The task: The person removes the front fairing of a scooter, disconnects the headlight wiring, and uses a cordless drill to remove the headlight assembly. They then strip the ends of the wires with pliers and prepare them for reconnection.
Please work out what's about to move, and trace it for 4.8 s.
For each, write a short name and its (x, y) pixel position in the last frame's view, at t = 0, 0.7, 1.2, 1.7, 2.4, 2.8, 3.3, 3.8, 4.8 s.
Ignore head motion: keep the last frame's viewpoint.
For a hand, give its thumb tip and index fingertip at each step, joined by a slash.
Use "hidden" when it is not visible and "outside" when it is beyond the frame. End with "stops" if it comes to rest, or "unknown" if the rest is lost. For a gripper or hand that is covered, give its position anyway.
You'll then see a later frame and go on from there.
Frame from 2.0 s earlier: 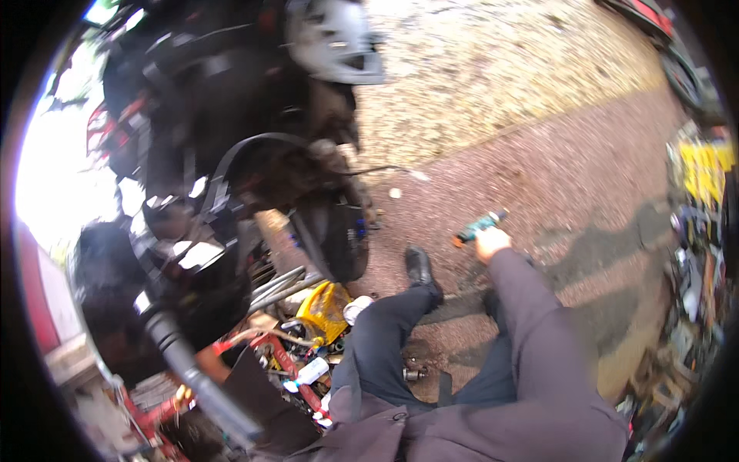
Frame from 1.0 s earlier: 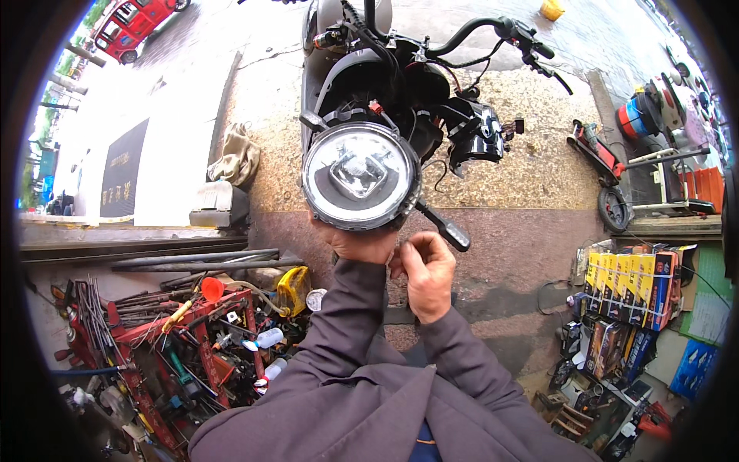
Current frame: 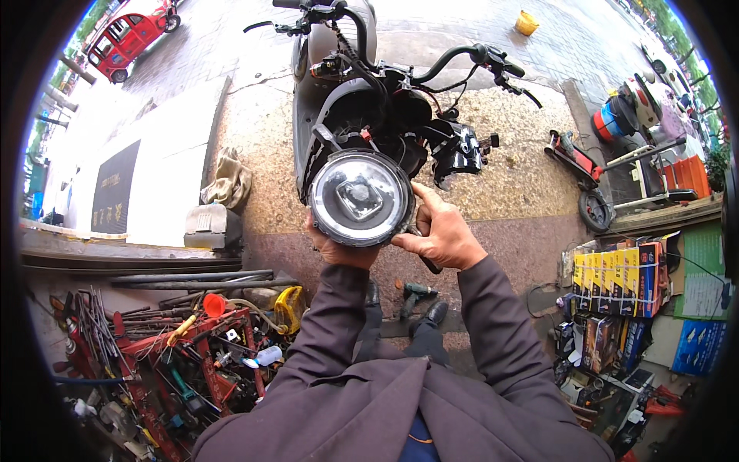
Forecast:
round headlight: (360, 198) (398, 241) (394, 258) (407, 262) (397, 271) (396, 274) (406, 275) (416, 253) (399, 237)
black headlight bracket with turn signals: (360, 146) (369, 189) (384, 206) (387, 211) (378, 208) (376, 207) (377, 214) (380, 198) (379, 207)
left hand: (305, 211)/(344, 178) (341, 232)/(377, 219) (341, 237)/(384, 229) (386, 241)/(397, 235) (395, 238)/(399, 239) (399, 242)/(392, 237) (396, 238)/(398, 234) (352, 234)/(356, 236) (161, 402)/(164, 396)
right hand: (398, 242)/(411, 187) (420, 206)/(414, 197) (438, 224)/(436, 223) (432, 246)/(425, 242) (406, 220)/(408, 221) (396, 232)/(397, 225) (399, 230)/(393, 234) (408, 210)/(406, 216) (405, 198)/(403, 202)

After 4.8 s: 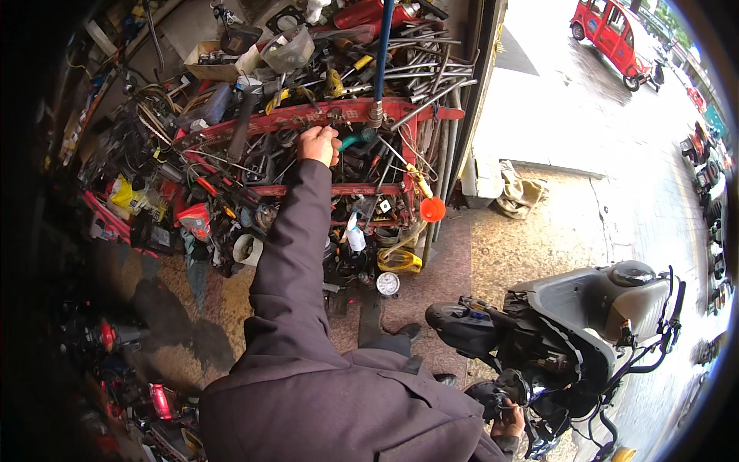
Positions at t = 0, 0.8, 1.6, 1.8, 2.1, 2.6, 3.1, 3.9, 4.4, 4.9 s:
black headlight bracket with turn signals: (514, 385) (518, 387) (508, 403) (510, 406) (508, 406) (507, 395) (507, 395) (527, 401) stops
left hand: (327, 127)/(334, 134) (369, 183)/(368, 188) (539, 388)/(541, 374) (539, 391)/(543, 376) (540, 392)/(548, 377) (557, 375)/(574, 365) (555, 374)/(570, 362) (556, 373)/(571, 363) (552, 377)/(570, 364) (569, 375)/(580, 372)
right hand: (519, 408)/(515, 404) (502, 402)/(497, 399) (488, 402)/(485, 398) (490, 403)/(488, 396) (487, 403)/(487, 395) (483, 402)/(488, 390) (480, 404)/(490, 383) (553, 378)/(551, 374) (550, 378)/(548, 374) (556, 393)/(555, 387)

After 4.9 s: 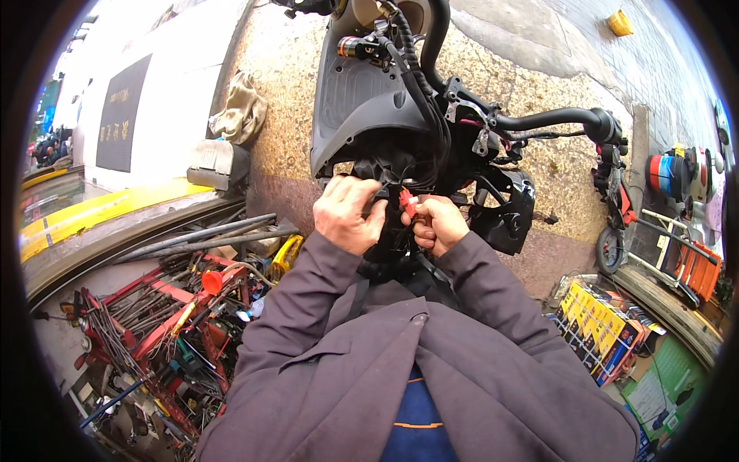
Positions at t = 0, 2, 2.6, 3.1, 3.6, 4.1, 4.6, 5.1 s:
red wiring connector: (408, 202) (409, 210) (396, 208) (381, 208) (380, 206) (378, 203) (378, 209) (379, 212)
left hand: (379, 204)/(379, 188) (399, 228)/(395, 211) (399, 220)/(396, 212) (370, 203)/(382, 212) (369, 202)/(381, 213) (372, 200)/(380, 208) (369, 200)/(377, 215) (369, 201)/(378, 216)
right hand: (418, 208)/(408, 206) (416, 214)/(409, 210) (408, 241)/(396, 208) (415, 219)/(408, 208) (406, 197)/(396, 186) (397, 202)/(379, 195) (390, 201)/(383, 199) (390, 202)/(384, 199)

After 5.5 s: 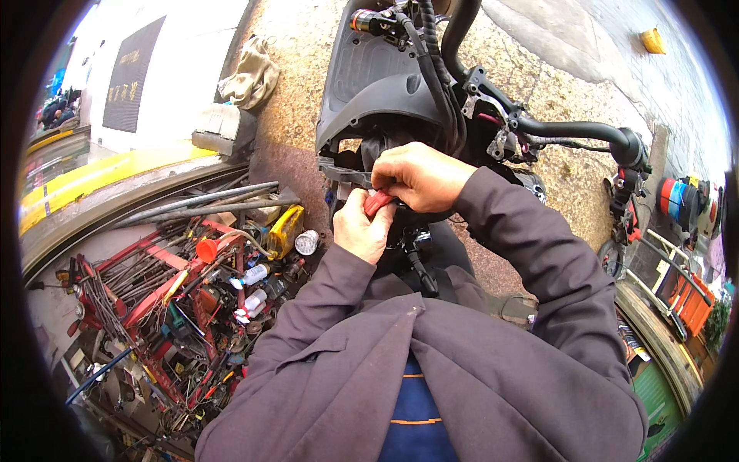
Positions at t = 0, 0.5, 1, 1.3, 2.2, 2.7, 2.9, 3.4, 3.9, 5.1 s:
left hand: (394, 206)/(379, 203) (387, 201)/(380, 217) (381, 194)/(379, 217) (381, 193)/(383, 215) (380, 208)/(373, 210) (381, 214)/(379, 211) (382, 216)/(377, 210) (387, 215)/(378, 207) (392, 214)/(382, 207) (366, 199)/(370, 203)
right hand: (390, 192)/(384, 186) (395, 197)/(387, 186) (390, 196)/(388, 187) (390, 194)/(387, 186) (391, 197)/(384, 185) (394, 200)/(390, 191) (399, 206)/(392, 193) (399, 202)/(392, 193) (394, 203)/(394, 193) (387, 193)/(379, 184)

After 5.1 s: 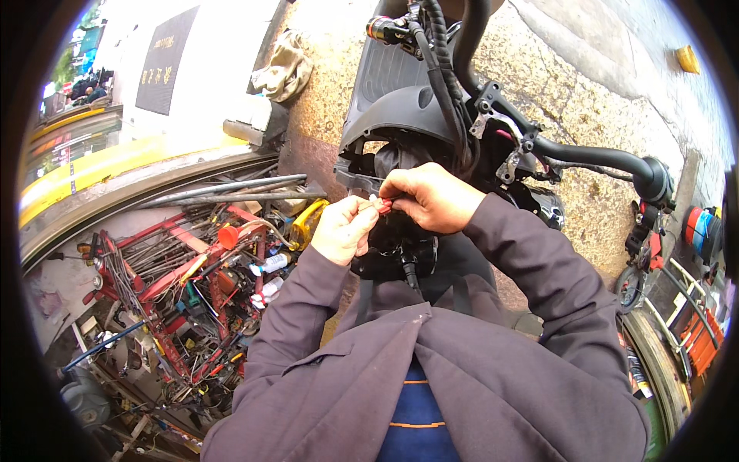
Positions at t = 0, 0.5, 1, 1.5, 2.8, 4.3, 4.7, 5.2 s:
left hand: (375, 209)/(380, 213) (376, 204)/(379, 222) (372, 204)/(374, 225) (374, 199)/(376, 223) (382, 200)/(383, 220) (389, 203)/(392, 217) (380, 196)/(386, 222) (379, 202)/(382, 223)

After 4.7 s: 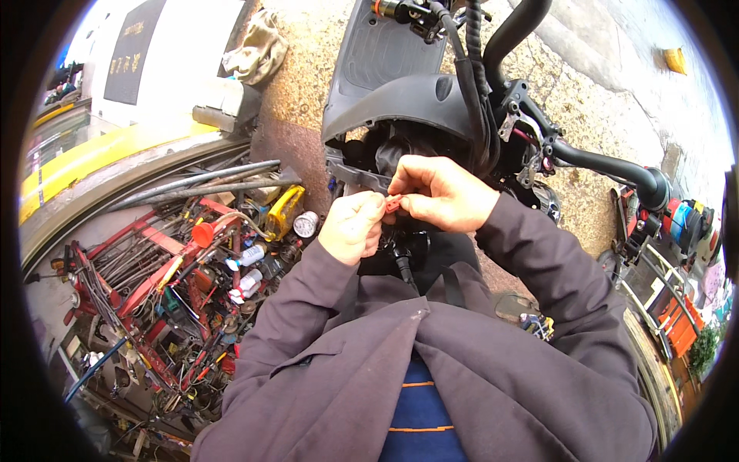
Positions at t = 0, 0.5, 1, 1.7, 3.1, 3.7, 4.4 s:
red wiring connector: (391, 203) (389, 205) (380, 207) (385, 214) (428, 176) (443, 154) (446, 147)
left hand: (382, 194)/(388, 223) (379, 201)/(382, 222) (387, 214)/(383, 206) (390, 219)/(387, 208) (426, 186)/(412, 178) (284, 223)/(274, 219) (207, 288)/(212, 288)
right hand: (405, 206)/(398, 199) (405, 201)/(399, 186) (404, 199)/(398, 186) (410, 213)/(405, 200) (436, 180)/(429, 164) (449, 150)/(445, 137) (451, 143)/(449, 128)

